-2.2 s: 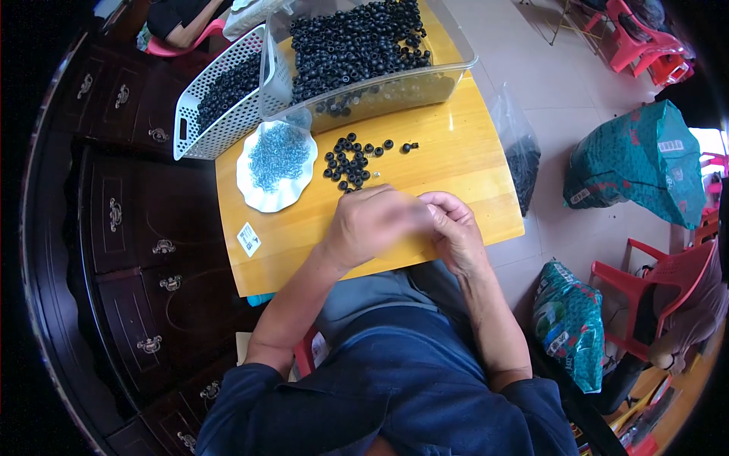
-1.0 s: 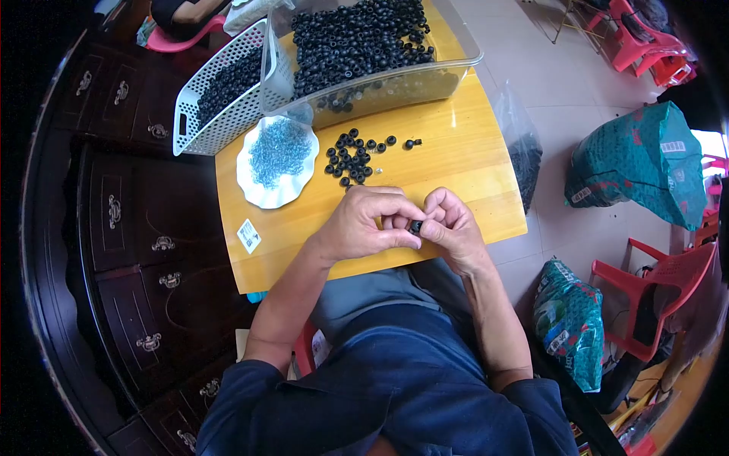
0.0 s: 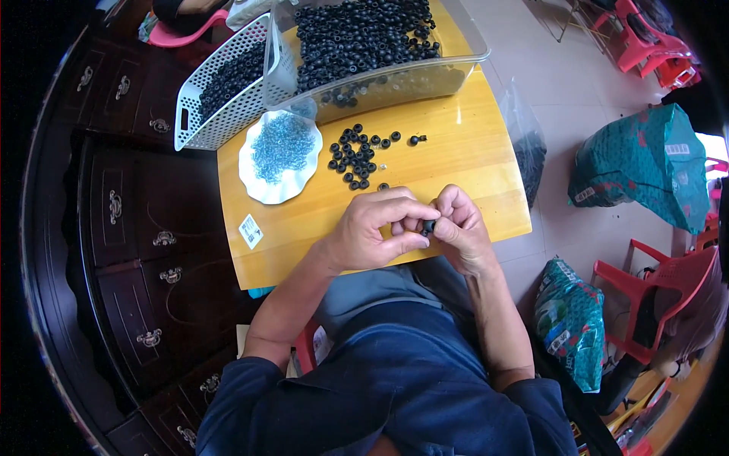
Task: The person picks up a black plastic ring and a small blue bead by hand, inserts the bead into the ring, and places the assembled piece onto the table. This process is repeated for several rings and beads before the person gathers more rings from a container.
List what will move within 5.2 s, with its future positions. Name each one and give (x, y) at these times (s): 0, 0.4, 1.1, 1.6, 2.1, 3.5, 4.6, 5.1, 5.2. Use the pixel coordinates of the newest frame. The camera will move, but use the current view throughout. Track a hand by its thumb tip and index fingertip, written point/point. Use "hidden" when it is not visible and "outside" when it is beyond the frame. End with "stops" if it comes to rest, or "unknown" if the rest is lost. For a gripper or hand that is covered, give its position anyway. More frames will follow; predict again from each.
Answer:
black plastic ring: (428, 227) (422, 233) (420, 240) (419, 241) (406, 229) hidden hidden hidden hidden
black plastic ring: (413, 140) (413, 140) (413, 140) (413, 140) (413, 140) (421, 156) (464, 196) (455, 206) (455, 206)
small translucent blue bead: (383, 166) (383, 166) (383, 166) (383, 166) (383, 166) (383, 166) (432, 192) (451, 205) (452, 205)
left hand: (427, 245)/(433, 220) (422, 243)/(426, 227) (423, 252)/(427, 232) (424, 252)/(427, 238) (407, 240)/(409, 224) (333, 181)/(336, 170) (426, 194)/(424, 188) (444, 209)/(450, 200) (443, 209)/(451, 200)
right hand: (436, 223)/(445, 214) (430, 231)/(443, 220) (430, 237)/(442, 226) (430, 239)/(442, 229) (431, 229)/(444, 220) (425, 161)/(426, 154) (465, 203)/(466, 186) (456, 209)/(460, 195) (457, 211)/(461, 195)

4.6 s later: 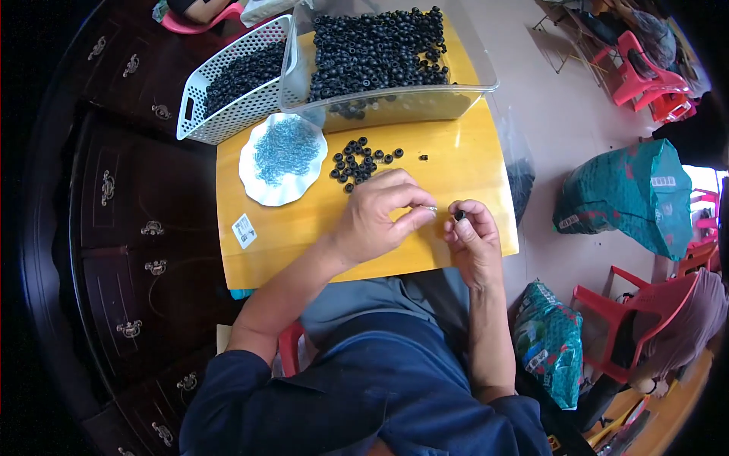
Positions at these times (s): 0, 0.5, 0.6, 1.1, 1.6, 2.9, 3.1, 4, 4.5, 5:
black plastic ring: (459, 215) (450, 224) (451, 224) (445, 223) (444, 224) (450, 222) (453, 220) (454, 217) (448, 224) (444, 226)
small translucent blue bead: (432, 209) (448, 223) (449, 223) (445, 223) (444, 224) hidden hidden hidden hidden hidden
small black plastic plug: (423, 157) (423, 157) (423, 157) (423, 157) (423, 157) (423, 157) (423, 157) (435, 191) (443, 215) (440, 221)
left hand: (425, 210)/(424, 205) (441, 226)/(448, 218) (440, 226)/(449, 218) (437, 224)/(440, 219) (433, 228)/(439, 220) (437, 229)/(455, 213) (435, 230)/(452, 213) (422, 168)/(421, 166) (434, 219)/(439, 212) (435, 223)/(434, 218)
right hand: (459, 222)/(461, 206) (451, 227)/(455, 214) (452, 228)/(455, 214) (446, 229)/(449, 217) (444, 229)/(447, 218) (454, 224)/(456, 216) (454, 223)/(456, 214) (459, 220)/(454, 210) (454, 228)/(451, 213) (445, 228)/(445, 220)

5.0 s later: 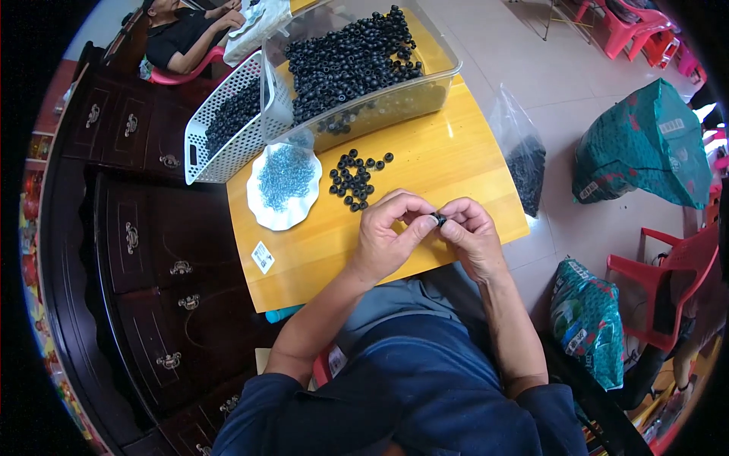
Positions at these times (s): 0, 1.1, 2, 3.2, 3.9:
black plastic ring: (441, 220) (435, 223) (406, 235) (401, 232) hidden
left hand: (432, 219)/(430, 214) (425, 228)/(424, 220) (401, 249)/(412, 226) (403, 243)/(399, 228) (409, 250)/(404, 241)
right hand: (444, 222)/(444, 214) (442, 223)/(438, 216) (414, 237)/(422, 223) (411, 239)/(415, 221) (413, 248)/(415, 231)

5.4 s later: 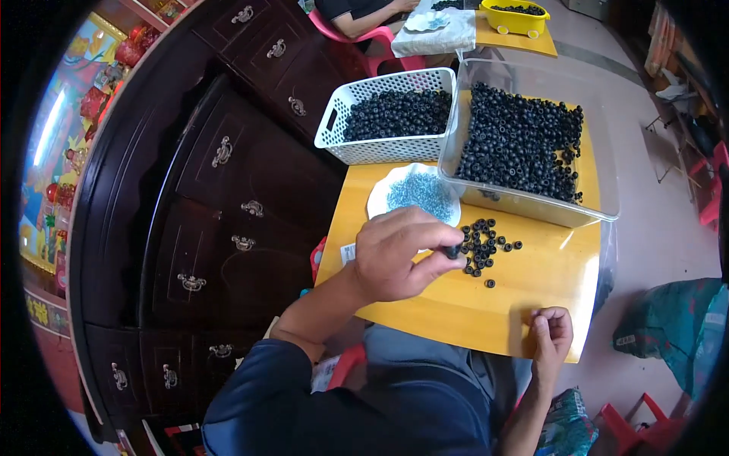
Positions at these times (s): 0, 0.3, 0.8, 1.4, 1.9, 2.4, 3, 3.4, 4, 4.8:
black plastic ring: (490, 283) (490, 283) (490, 283) (490, 283) (490, 283) (490, 283) (490, 283) (491, 281) (493, 294) (492, 304)
small translucent blue bead: hidden hidden hidden hidden hidden hidden (476, 287) (456, 297) (457, 294) (486, 308)
left hand: (459, 257)/(453, 237) (451, 224)/(451, 209) (380, 111)/(379, 100) (455, 283)/(462, 272) (491, 258)/(494, 250) (496, 251)/(492, 249) (472, 287)/(470, 286) (453, 300)/(451, 298) (454, 297)/(455, 293) (480, 309)/(481, 304)
right hand: (541, 317)/(544, 316) (540, 317)/(543, 316) (536, 320)/(539, 319) (531, 318)/(535, 316) (531, 319)/(533, 317) (529, 319)/(532, 317) (515, 305)/(517, 303) (496, 289)/(500, 279) (492, 301)/(499, 289) (497, 307)/(496, 294)

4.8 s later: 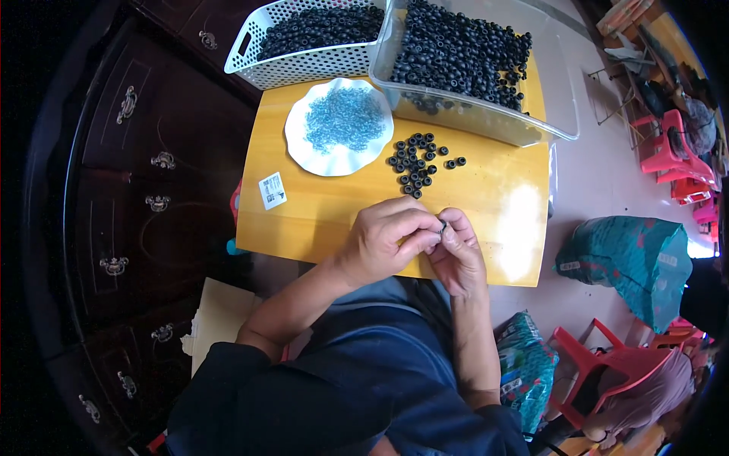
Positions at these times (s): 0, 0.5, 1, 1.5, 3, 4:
black plastic ring: (442, 226) (437, 246) (460, 222) (470, 221) (462, 222) (462, 222)
left hand: (431, 231)/(433, 226) (430, 242)/(430, 234) (424, 158)/(425, 154) (445, 167)/(441, 160) (515, 122)/(493, 113) (502, 132)/(491, 127)
right hand: (449, 229)/(444, 214) (444, 244)/(439, 232) (468, 223)/(460, 212) (482, 221)/(467, 217) (469, 223)/(460, 217) (469, 223)/(459, 215)

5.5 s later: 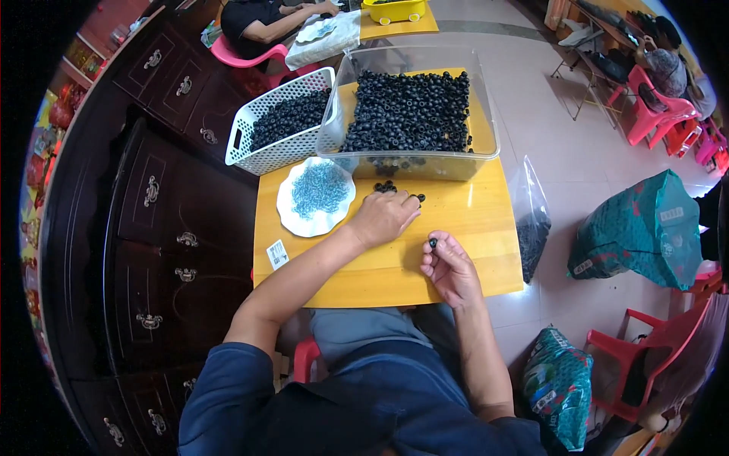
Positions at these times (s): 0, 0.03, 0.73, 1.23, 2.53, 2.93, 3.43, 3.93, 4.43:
black plastic ring: (433, 243) (433, 243) (429, 245) (427, 247) (415, 255) stops
small black plastic plug: hidden hidden (399, 215) hidden hidden (410, 253) stops
left hand: (416, 214)/(408, 209) (416, 214)/(408, 209) (395, 224)/(397, 214) (410, 263)/(406, 257) (410, 265)/(402, 257) (410, 260)/(406, 252) (411, 255)/(415, 245) (404, 252)/(408, 245) (405, 256)/(409, 246)

